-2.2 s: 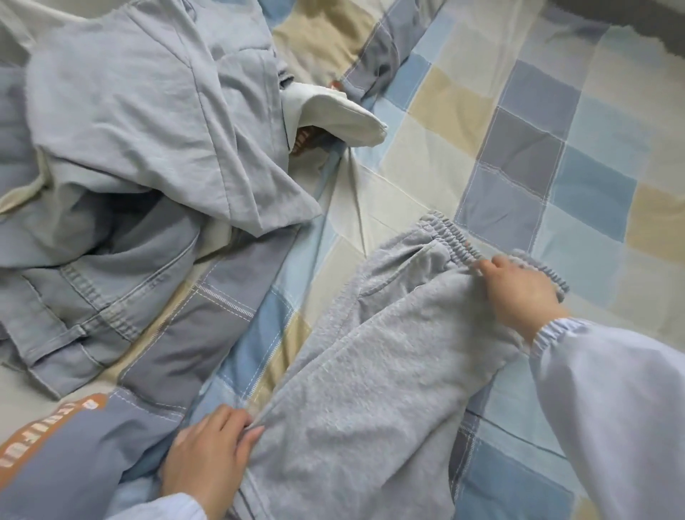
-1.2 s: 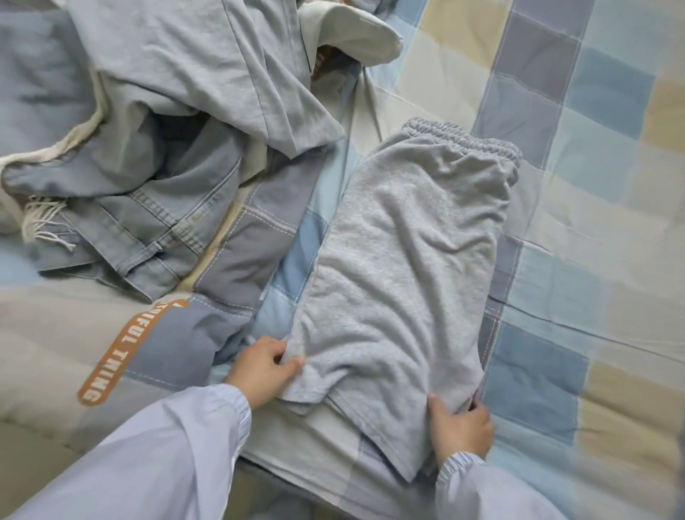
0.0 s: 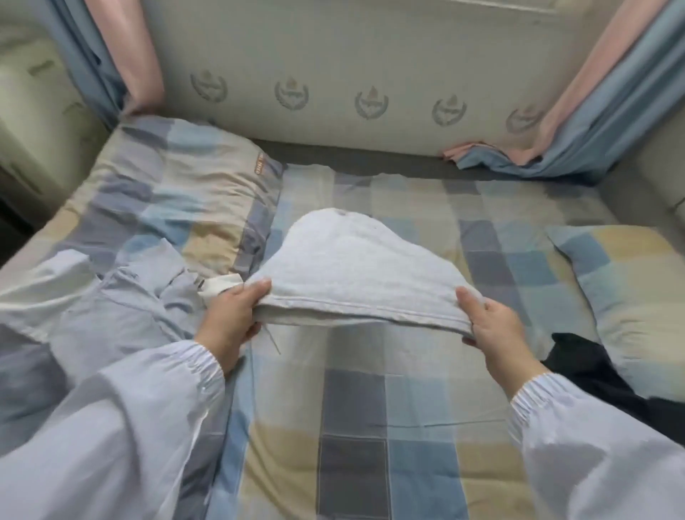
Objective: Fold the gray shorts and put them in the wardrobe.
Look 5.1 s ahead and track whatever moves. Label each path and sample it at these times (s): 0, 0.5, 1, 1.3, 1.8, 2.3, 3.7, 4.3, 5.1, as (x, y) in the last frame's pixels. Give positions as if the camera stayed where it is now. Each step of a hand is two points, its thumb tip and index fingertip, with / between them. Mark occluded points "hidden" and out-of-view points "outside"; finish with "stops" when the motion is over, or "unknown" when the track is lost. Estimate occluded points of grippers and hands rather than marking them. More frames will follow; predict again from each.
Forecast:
gray shorts: (359, 263) (343, 384) (342, 384) (344, 401) (345, 378) (345, 364) (346, 427) (377, 437) hidden
left hand: (267, 280)/(273, 291) (279, 482)/(283, 490) (288, 460)/(295, 470) (282, 494)/(267, 495) (288, 436)/(291, 439) (311, 446)/(315, 409) (320, 410)/(315, 403) (338, 386)/(322, 406) unknown
right hand: (455, 288)/(450, 305) (415, 505)/(412, 516) (395, 466)/(399, 474) (403, 501)/(401, 517) (414, 434)/(408, 436) (372, 443)/(371, 407) (373, 416)/(375, 417) (420, 427)/(422, 436) unknown

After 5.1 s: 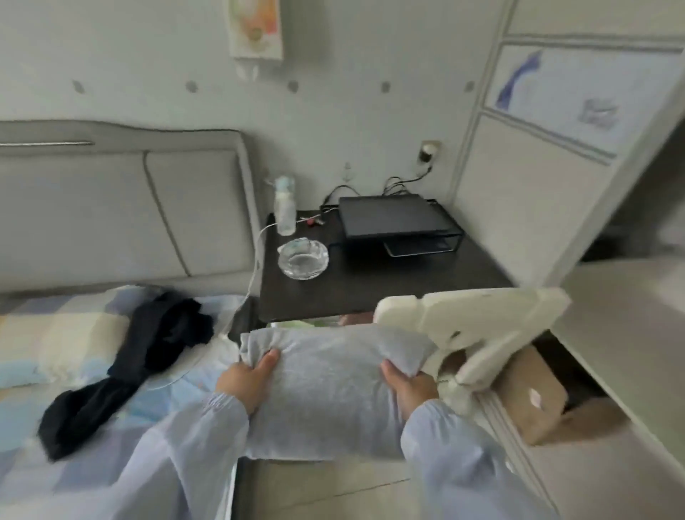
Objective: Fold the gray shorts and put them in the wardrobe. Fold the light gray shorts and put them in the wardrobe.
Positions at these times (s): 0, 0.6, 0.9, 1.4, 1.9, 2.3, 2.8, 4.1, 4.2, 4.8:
gray shorts: (330, 391) (648, 408) (679, 400) outside outside outside outside outside hidden hidden
left hand: (275, 349)/(255, 374) (601, 377)/(572, 350) (615, 375)/(596, 359) (656, 401)/(655, 368) (670, 422)/(672, 419) outside outside (496, 250)/(494, 254) (435, 268)/(436, 271) outside
right hand: (377, 362)/(392, 375) (679, 460)/(668, 501) outside outside (684, 446)/outside outside outside (542, 270)/(538, 272) (487, 269)/(482, 269) outside

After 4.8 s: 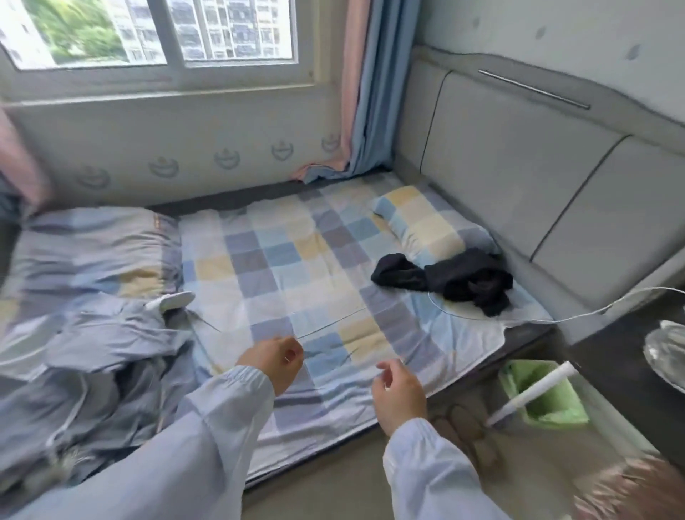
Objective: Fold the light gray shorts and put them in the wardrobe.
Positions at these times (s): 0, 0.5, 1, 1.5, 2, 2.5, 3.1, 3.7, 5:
light gray drawstring shorts: (118, 338) (118, 338) (101, 329) (99, 329) (161, 319) (215, 221) (212, 263) (215, 250) (213, 271)
left hand: (299, 350)/(304, 353) (219, 335)/(222, 337) (83, 362)/(88, 374) (87, 328)/(81, 332) (169, 312)/(177, 316) (179, 212)/(167, 192) (189, 180)/(202, 174) (111, 205)/(131, 189) (80, 244)/(68, 254)
right hand: (380, 374)/(375, 364) (259, 325)/(254, 323) (155, 340)/(153, 341) (130, 330)/(130, 331) (152, 306)/(153, 307) (196, 176)/(181, 172) (230, 216)/(222, 202) (305, 173)/(286, 166) (308, 190)/(308, 185)

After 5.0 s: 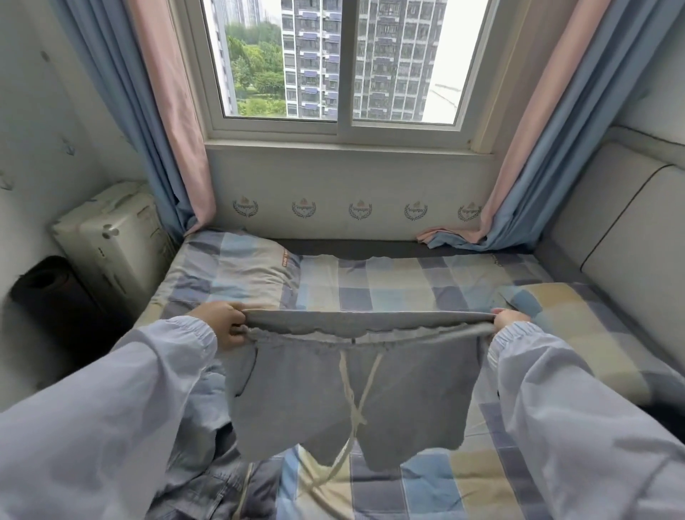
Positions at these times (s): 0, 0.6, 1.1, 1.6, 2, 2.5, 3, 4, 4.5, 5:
light gray drawstring shorts: (359, 386) (395, 401) (390, 412) (393, 419) (389, 424) (393, 431) (391, 432) (394, 430) (395, 427) (385, 425)
left hand: (248, 333)/(234, 339) (306, 340)/(301, 334) (343, 376)/(327, 361) (332, 426)/(313, 408) (320, 483)/(306, 496) (309, 516)/(296, 511) (429, 473)/(416, 481) (431, 447)/(426, 458) (475, 474)/(455, 442) (444, 435)/(446, 443)
right hand: (502, 323)/(496, 310) (502, 334)/(498, 335) (418, 379)/(431, 368) (426, 418)/(435, 400) (388, 483)/(392, 493) outside (488, 456)/(501, 460) (497, 489)/(499, 496) (477, 465)/(478, 472) (441, 399)/(450, 405)

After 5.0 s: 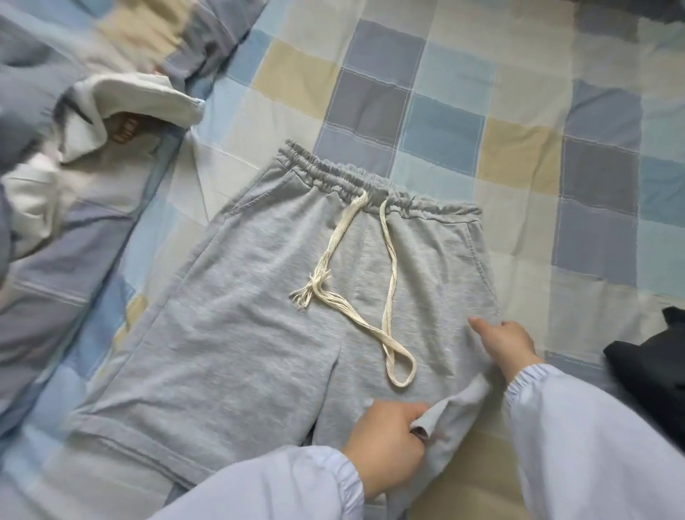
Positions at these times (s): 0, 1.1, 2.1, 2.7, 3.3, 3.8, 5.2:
light gray drawstring shorts: (326, 322) (257, 315) (254, 312) (267, 329) (262, 339) (274, 292) (244, 359)
left hand: (435, 418)/(428, 435) (115, 402)/(110, 407) (99, 402)/(68, 420) (123, 406)/(98, 424) (103, 431)/(112, 398) (189, 270)/(200, 281) (118, 422)/(162, 391)
right hand: (472, 317)/(484, 332) (276, 389)/(308, 381) (263, 502)/(271, 505) (296, 501)/(296, 511) outside (365, 339)/(365, 332) outside

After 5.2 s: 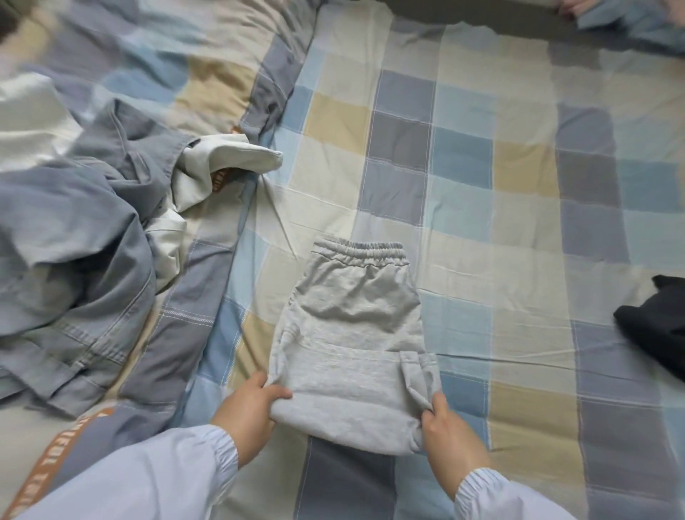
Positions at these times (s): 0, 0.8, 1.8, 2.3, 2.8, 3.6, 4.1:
left hand: (275, 406)/(297, 381) (304, 313)/(303, 314) outside unknown
right hand: (455, 496)/(446, 460) (414, 313)/(410, 319) unknown

